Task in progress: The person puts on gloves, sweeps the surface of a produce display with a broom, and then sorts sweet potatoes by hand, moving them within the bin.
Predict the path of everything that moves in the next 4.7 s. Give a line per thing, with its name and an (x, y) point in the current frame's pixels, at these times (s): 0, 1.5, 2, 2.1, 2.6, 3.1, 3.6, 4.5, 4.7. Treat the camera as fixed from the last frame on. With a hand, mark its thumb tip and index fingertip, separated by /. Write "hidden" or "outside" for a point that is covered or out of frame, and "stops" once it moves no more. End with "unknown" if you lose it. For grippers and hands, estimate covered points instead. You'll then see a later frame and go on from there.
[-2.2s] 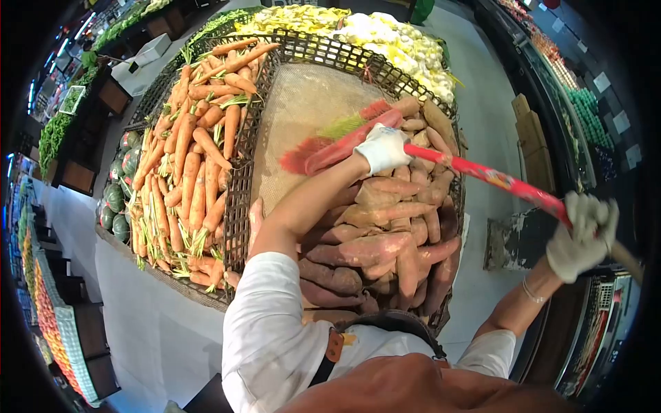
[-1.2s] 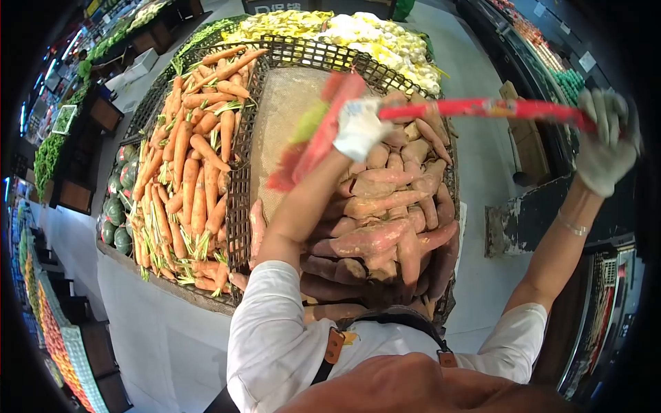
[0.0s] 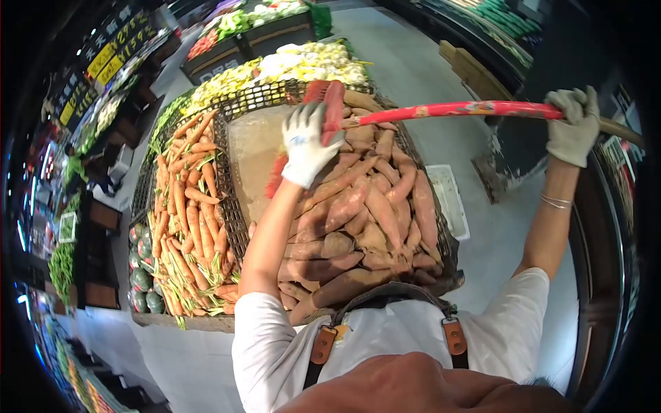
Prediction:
red broom: (454, 108) (577, 283) (579, 200) (574, 176) (533, 107) (497, 84) (468, 73) (371, 75) (367, 78)
left hand: (341, 136)/(324, 105) (457, 243)/(453, 226) (456, 241)/(450, 225) (455, 242)/(448, 225) (465, 220)/(451, 213) (497, 154)/(490, 154) (459, 142)/(459, 151) (430, 124)/(429, 131) (396, 84)/(393, 92)
right hand: (588, 90)/(581, 104) (602, 271)/(593, 275) (584, 180)/(581, 188) (578, 159)/(577, 168) (535, 95)/(535, 101) (484, 69)/(487, 75) (452, 62)/(456, 68) (382, 84)/(382, 84) (377, 86)/(378, 85)

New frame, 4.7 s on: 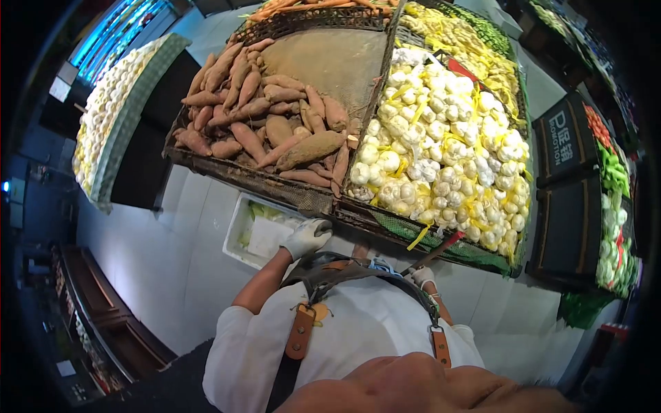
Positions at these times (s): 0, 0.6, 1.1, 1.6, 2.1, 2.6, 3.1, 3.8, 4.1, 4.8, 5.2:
red broom: (426, 259) (449, 243) stops
plump reddish sweet potato: (336, 113) (336, 113) (324, 104) (374, 64) (349, 46) (312, 74) (324, 75) (324, 86) (328, 102) (334, 84) (360, 46)
large dirt-covered sweet potato: (312, 149) (312, 149) (313, 145) (307, 109) (307, 112) (308, 124) (313, 127) hidden hidden (329, 140) (329, 140)
left hand: (327, 235)/(326, 227) (310, 202)/(306, 196) (314, 163)/(308, 127) (309, 122)/(293, 103) (310, 119)/(302, 115) (314, 115)/(304, 108) (319, 122)/(307, 109) (317, 96)/(305, 70) (312, 99)/(311, 87) (316, 84)/(328, 89) (357, 47)/(349, 49)
right hand: (408, 268)/(412, 273) (391, 196)/(397, 207) (325, 108)/(335, 103) (380, 48)/(373, 52) (342, 37)/(342, 41) (310, 67)/(318, 60) (322, 61)/(325, 62) (345, 71)/(327, 74) (350, 85)/(332, 89) (363, 59)/(359, 67) (348, 89)/(356, 89)

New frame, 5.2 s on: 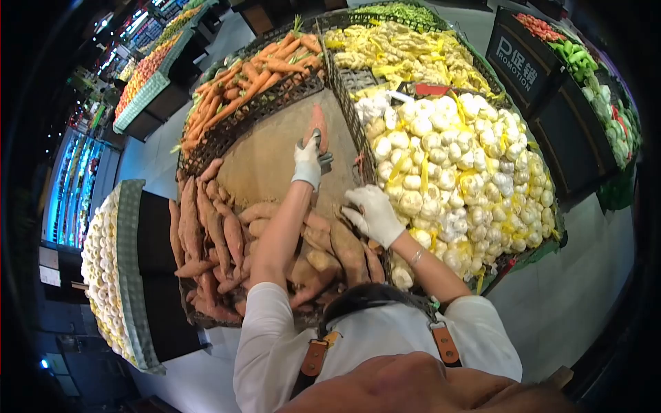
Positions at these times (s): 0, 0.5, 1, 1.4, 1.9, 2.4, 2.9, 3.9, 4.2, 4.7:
plump reddish sweet potato: (317, 128) (328, 94) (328, 103) stops
tapered pink sweet potato: (276, 231) (276, 231) (276, 231) (276, 231) (276, 231) (276, 231) (309, 225) (359, 177) (306, 138) (314, 109)
left hand: (316, 132)/(306, 137) (340, 107)/(317, 96) (332, 176)/(327, 165) (326, 253)/(338, 243) (385, 281)/(386, 264) (279, 246)/(260, 228) (279, 248)/(290, 241) (356, 209)/(339, 185) (312, 151)/(300, 150) (317, 117)/(311, 118)
right hand: (347, 209)/(355, 203) (349, 211)/(353, 203) (355, 207)/(343, 202) (348, 257)/(330, 256) (362, 263)/(339, 239) (341, 251)/(337, 235) (327, 249)/(345, 202) (393, 177)/(381, 169) (400, 179)/(397, 168) (394, 186)/(389, 170)

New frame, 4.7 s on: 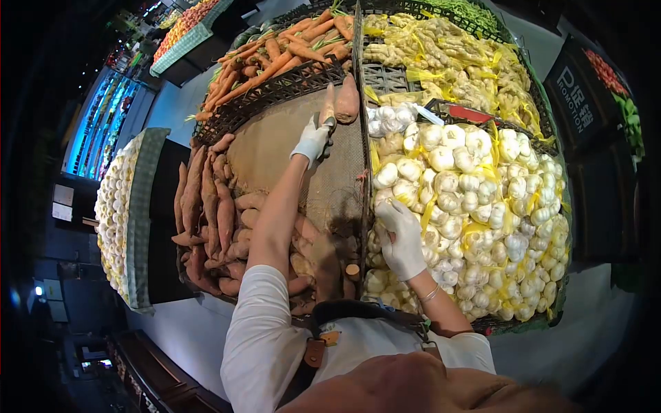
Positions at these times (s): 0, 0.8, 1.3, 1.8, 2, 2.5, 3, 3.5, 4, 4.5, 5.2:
tapered pink sweet potato: (327, 107) (316, 116) (316, 116) (316, 116) (316, 116) (316, 116) (318, 108) (316, 175) (318, 282) (342, 264) (341, 264)
left hand: (329, 118)/(324, 116) (249, 177)/(251, 173) (335, 293)/(304, 259) (340, 290)/(307, 255) (340, 288)/(307, 256) (313, 210)/(302, 198) (329, 125)/(306, 120) (315, 192)/(300, 175) (329, 294)/(299, 285) (348, 294)/(322, 266) (342, 276)/(335, 242)
right hand: (383, 227)/(382, 208) (381, 225)/(379, 213) (376, 230)/(375, 217) (375, 230)/(373, 217) (374, 232)/(372, 219) (378, 231)/(378, 219) (379, 232)/(377, 217) (380, 233)/(385, 214) (323, 293)/(326, 252) (352, 264)/(351, 251) (350, 278)/(348, 259)

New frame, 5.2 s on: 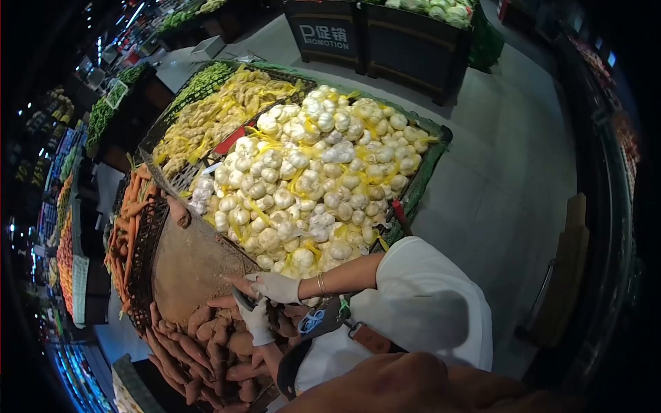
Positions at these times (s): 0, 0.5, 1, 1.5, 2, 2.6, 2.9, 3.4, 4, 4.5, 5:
large dirt-covered sweet potato: (267, 306) (267, 306) (267, 306) (267, 306) (267, 306) (267, 306) (268, 304) (253, 324) (254, 312) (240, 307) (241, 300)
tapered pink sweet potato: (243, 285) (241, 285) (232, 294) (231, 317) (218, 321) (204, 326) (209, 312) stops
left hand: (262, 295)/(238, 283) (254, 293)/(235, 284) (249, 292)/(236, 285) (245, 297)/(236, 287) (259, 303)/(238, 286) (231, 332)/(224, 326) (293, 319)/(259, 318) (258, 356)/(267, 340) (255, 358)/(272, 338) (264, 335)/(230, 330) (257, 308)/(237, 313)
right hand: (253, 286)/(244, 279) (250, 286)/(246, 281) (251, 288)/(245, 282) (253, 285)/(244, 277) (255, 282)/(245, 275) (253, 284)/(244, 274) (254, 284)/(245, 275) (250, 304)/(244, 290) (240, 315)/(230, 289) (241, 264)/(238, 252) (264, 270)/(259, 257)

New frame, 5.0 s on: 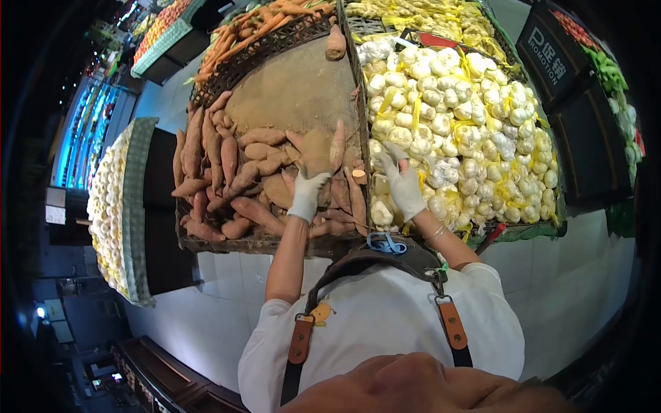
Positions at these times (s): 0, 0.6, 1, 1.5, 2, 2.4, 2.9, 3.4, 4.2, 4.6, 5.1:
large dirt-covered sweet potato: (315, 157) (300, 147) (310, 154) (333, 158) (316, 166) (305, 145) (320, 156) (297, 148) (305, 130) (308, 45) (315, 50)
left hand: (331, 177)/(305, 164) (315, 166)/(288, 148) (321, 177)/(290, 153) (340, 186)/(312, 157) (300, 167)/(322, 174) (312, 170)/(313, 158) (328, 193)/(306, 158) (307, 167)/(297, 155) (297, 143)/(308, 141) (308, 58)/(308, 59) (316, 66)/(309, 58)
right hand: (384, 159)/(387, 144) (394, 174)/(397, 160) stops

